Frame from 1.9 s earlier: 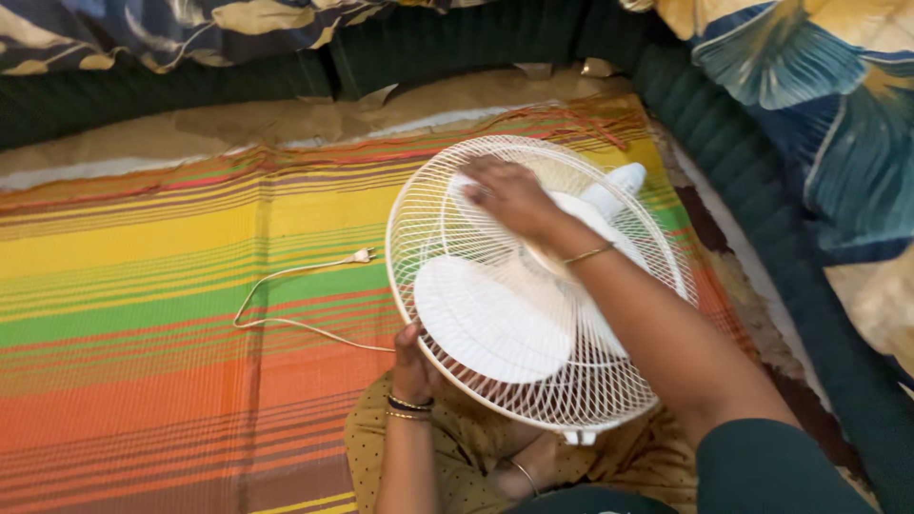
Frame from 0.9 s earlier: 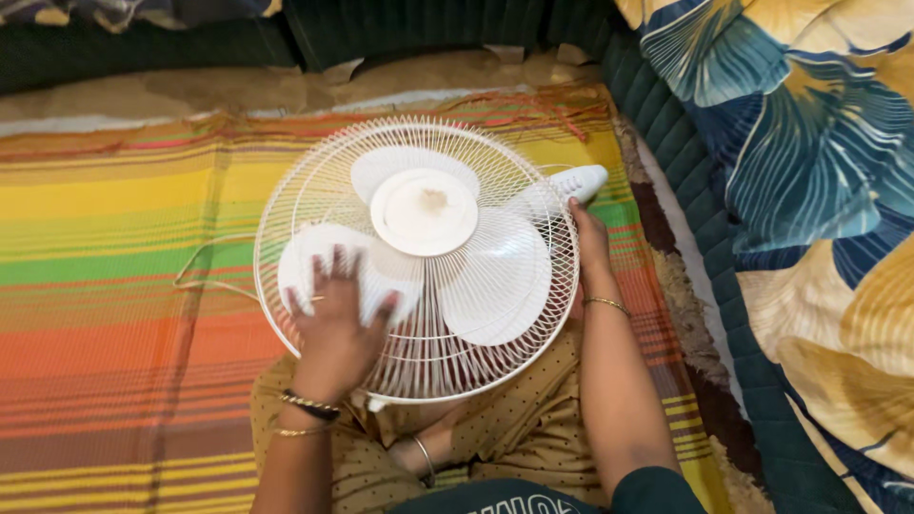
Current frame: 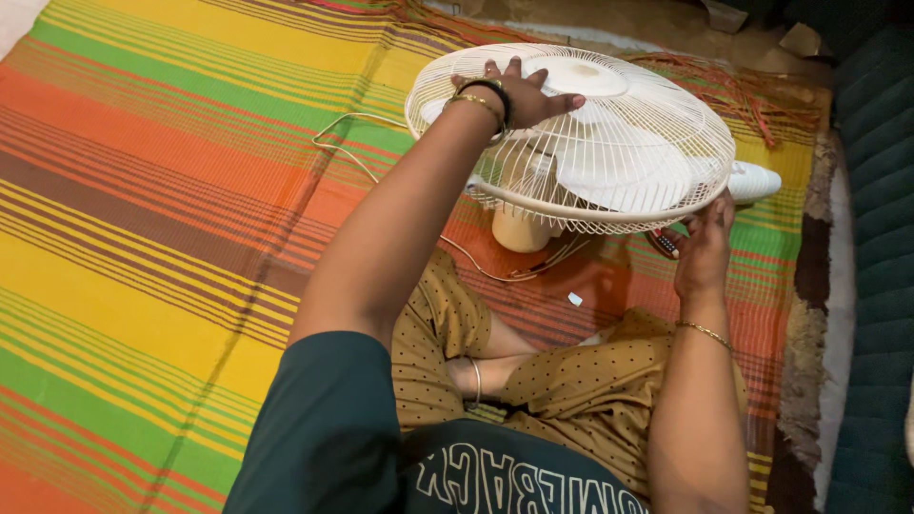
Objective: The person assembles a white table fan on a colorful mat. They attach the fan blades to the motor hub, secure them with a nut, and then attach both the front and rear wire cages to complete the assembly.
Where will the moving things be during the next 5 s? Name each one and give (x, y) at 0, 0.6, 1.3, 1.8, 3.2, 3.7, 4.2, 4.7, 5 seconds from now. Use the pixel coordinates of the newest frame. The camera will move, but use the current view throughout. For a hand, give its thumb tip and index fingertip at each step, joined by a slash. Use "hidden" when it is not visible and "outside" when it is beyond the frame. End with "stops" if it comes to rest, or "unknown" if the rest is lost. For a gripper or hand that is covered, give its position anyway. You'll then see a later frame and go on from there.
white table fan: (568, 146) (554, 157) (558, 157) (565, 167) (560, 173) (574, 148) (579, 140) (586, 127) (590, 128)
screwdriver with stars-and-stripes handle: (663, 243) (654, 240) (716, 252) outside (652, 417) (629, 278) (627, 316) (665, 326) (655, 321)
left hand: (580, 105)/(542, 69) (560, 117)/(525, 84) (551, 105)/(543, 103) (581, 166)/(580, 151) (571, 150)/(556, 125) (533, 139)/(542, 128) (502, 137)/(539, 166) (507, 144)/(544, 169) (507, 146)/(546, 175)
right hand: (726, 201)/(718, 178) (640, 256)/(669, 238) (733, 247)/(745, 259) (705, 318)/(772, 348) (738, 433)/(820, 399) (695, 320)/(741, 296) (716, 347)/(698, 322) (742, 371)/(723, 341) (727, 361)/(717, 329)

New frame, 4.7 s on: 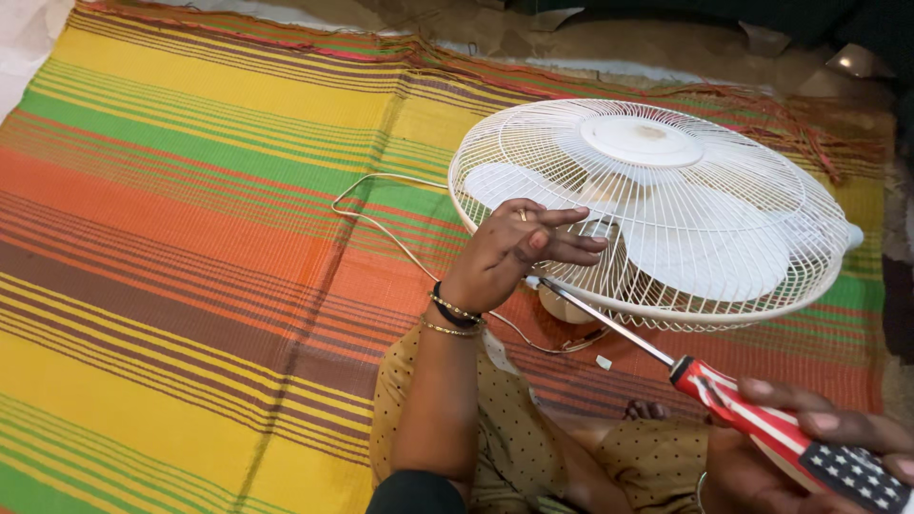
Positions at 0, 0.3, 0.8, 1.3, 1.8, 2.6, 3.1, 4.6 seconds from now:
white table fan: (643, 211) (648, 213) (653, 215) (627, 222) (600, 228) (616, 226) (627, 223) (635, 230)
screwdriver with stars-and-stripes handle: (725, 400) (716, 399) (717, 382) (718, 371) (700, 378) (690, 355) (682, 340) outside
left hand: (549, 234)/(591, 254) (550, 239)/(593, 262) (542, 233)/(590, 259) (532, 232)/(584, 244) (525, 239)/(576, 249) (539, 216)/(569, 246) (541, 184)/(552, 216) (543, 214)/(544, 250)
right hand: (826, 455)/(797, 417) (812, 450)/(792, 409) (833, 452)/(813, 409) (796, 474)/(831, 416) (783, 423)/(791, 428) (740, 398)/(808, 363) (718, 383)/(780, 343) outside

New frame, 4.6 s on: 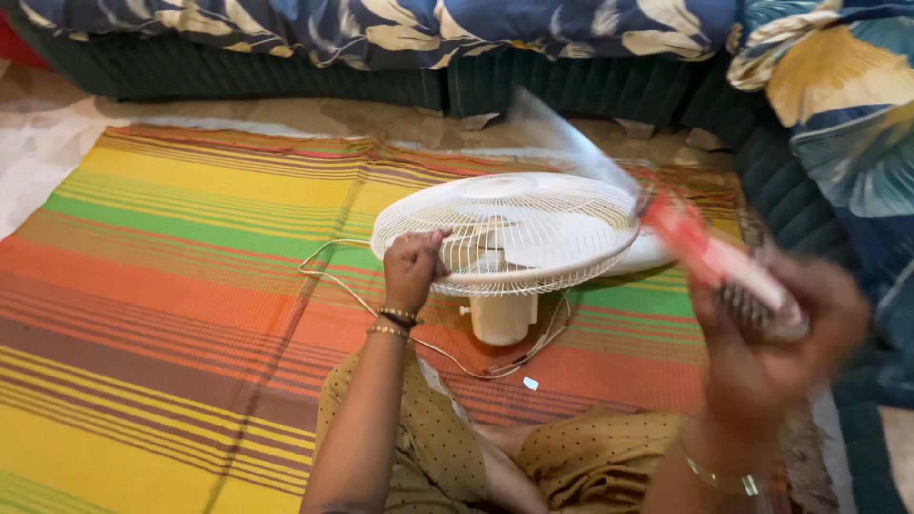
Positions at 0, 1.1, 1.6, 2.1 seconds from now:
white table fan: (507, 243) (527, 270) (531, 272) (520, 270)
screwdriver with stars-and-stripes handle: (674, 226) (555, 186) (562, 191) (552, 189)
left hand: (438, 233)/(443, 262) (550, 437)/(556, 417) (482, 382)/(476, 373) (403, 316)/(421, 300)
right hand: (665, 282)/(727, 263) (555, 223)/(583, 209) (558, 225)/(588, 210) (551, 219)/(579, 199)

